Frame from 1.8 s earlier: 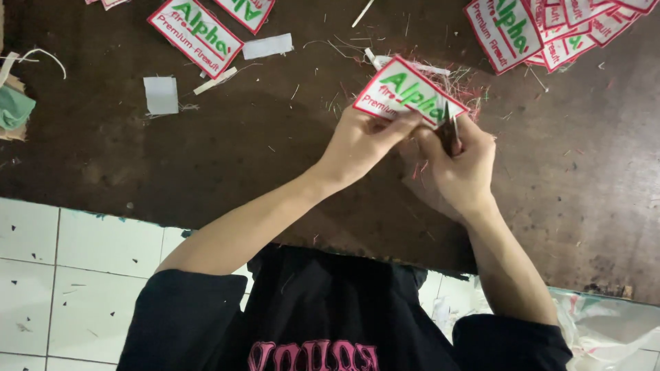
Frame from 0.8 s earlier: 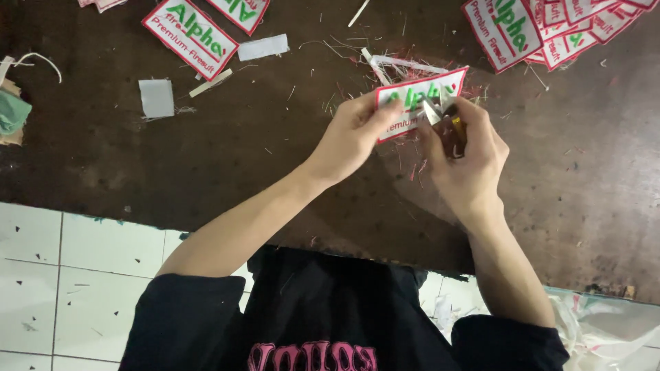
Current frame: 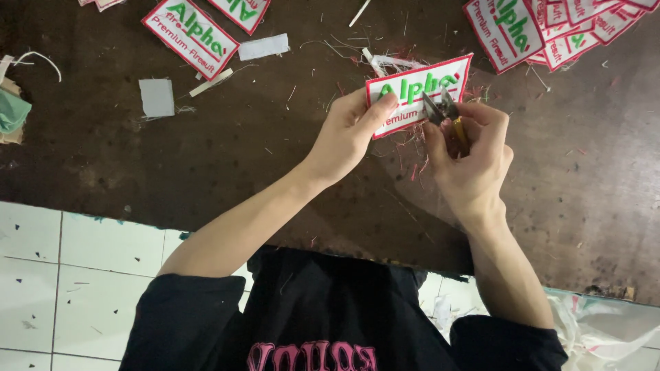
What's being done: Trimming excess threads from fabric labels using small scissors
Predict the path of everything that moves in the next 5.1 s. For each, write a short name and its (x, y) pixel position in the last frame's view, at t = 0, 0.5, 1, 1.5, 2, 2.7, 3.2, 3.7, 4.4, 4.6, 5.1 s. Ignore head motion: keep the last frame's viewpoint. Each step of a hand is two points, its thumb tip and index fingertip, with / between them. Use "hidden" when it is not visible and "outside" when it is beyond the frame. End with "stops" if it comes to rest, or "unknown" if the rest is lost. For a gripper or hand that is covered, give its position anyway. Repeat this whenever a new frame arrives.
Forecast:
red-bordered Alpha fabric label: (417, 96) (411, 100) (409, 98) (402, 86) (415, 101) (405, 95) (392, 82) (396, 85) (411, 103) stops
small thread snips: (450, 118) (440, 120) (437, 120) (443, 118) (467, 128) (472, 124) (479, 113) (454, 117) (477, 125) (481, 121) (485, 114)
left hand: (405, 95)/(422, 105) (396, 112)/(400, 116) (406, 94)/(412, 95) (395, 83)/(406, 83) (401, 101)/(421, 91) (391, 102)/(412, 91) (386, 91)/(410, 74) (391, 104)/(410, 83) (417, 127)/(432, 110) (425, 144)/(433, 112) (421, 182)/(431, 114)
right hand: (428, 121)/(462, 108) (421, 124)/(454, 112) (427, 126)/(447, 115) (428, 123)/(452, 115) (436, 118)/(453, 107) (439, 124)/(447, 119) (454, 112)/(470, 118) (431, 120)/(459, 115) (436, 121)/(449, 116) (445, 117)/(441, 126) (446, 115)/(442, 141)

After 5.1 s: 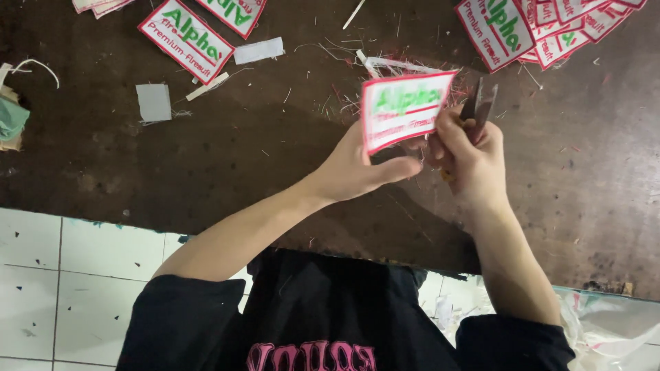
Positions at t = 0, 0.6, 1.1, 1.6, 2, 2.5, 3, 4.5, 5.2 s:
red-bordered Alpha fabric label: (406, 108) (374, 97) (380, 95) (378, 94) (378, 93) (374, 87) (379, 92) (381, 96) (385, 97)
small thread snips: (477, 113) (431, 124) (424, 127) (432, 125) (430, 125) (445, 129) (437, 122) (439, 123) (446, 122)
left hand: (415, 181)/(424, 114) (397, 113)/(404, 93) (398, 114)/(404, 100) (390, 114)/(397, 100) (395, 109)/(400, 104) (393, 101)/(404, 101) (396, 110)/(402, 106) (397, 110)/(403, 107) (404, 117)/(408, 118)
right hand: (439, 115)/(437, 140) (412, 129)/(437, 110) (409, 135)/(433, 114) (412, 131)/(437, 111) (412, 129)/(438, 113) (428, 136)/(435, 122) (417, 122)/(447, 104) (418, 123)/(449, 105) (426, 126)/(451, 109)

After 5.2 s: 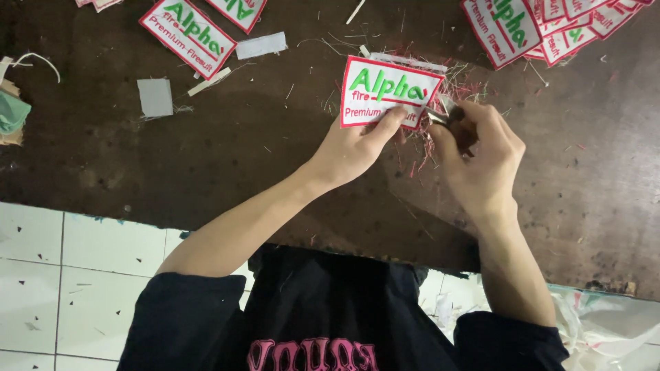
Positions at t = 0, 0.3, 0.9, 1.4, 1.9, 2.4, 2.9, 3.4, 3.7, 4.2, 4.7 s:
red-bordered Alpha fabric label: (389, 93) (384, 90) (386, 90) (384, 90) (388, 92) (393, 96) (412, 170) (413, 175) (417, 188) (426, 104) (429, 105)
small thread snips: (450, 118) (439, 118) (435, 121) (442, 120) (463, 137) (466, 124) (509, 134) (506, 137) (507, 137) (514, 121) (520, 119)
left hand: (408, 113)/(412, 114) (400, 112)/(406, 110) (400, 115)/(407, 112) (398, 113)/(407, 114) (398, 119)/(405, 113) (406, 123)/(413, 116) (416, 153)/(438, 130) (422, 160)/(425, 134) (425, 159)/(424, 143) (407, 122)/(425, 120) (396, 117)/(414, 109)
right hand: (430, 123)/(455, 105) (418, 123)/(448, 108) (419, 124)/(447, 109) (423, 120)/(452, 106) (433, 133)/(447, 107) (443, 121)/(447, 107) (490, 126)/(467, 108) (457, 137)/(464, 126) (462, 140)/(466, 131) (479, 107)/(475, 121) (487, 104)/(487, 121)

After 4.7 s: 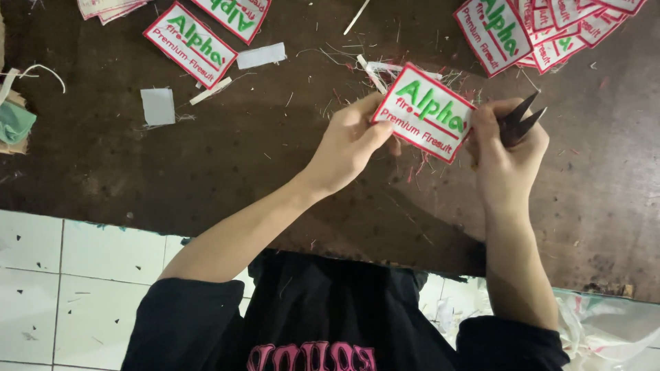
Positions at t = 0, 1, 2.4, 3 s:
red-bordered Alpha fabric label: (425, 112) (422, 96) stops
small thread snips: (513, 125) (429, 135) (424, 139) (423, 137)
left hand: (393, 124)/(410, 116) (406, 115)/(408, 128) (402, 124)/(415, 133) (398, 124)/(403, 134)
right hand: (481, 110)/(482, 127) (416, 142)/(430, 136) (409, 145)/(424, 140) (410, 142)/(425, 141)

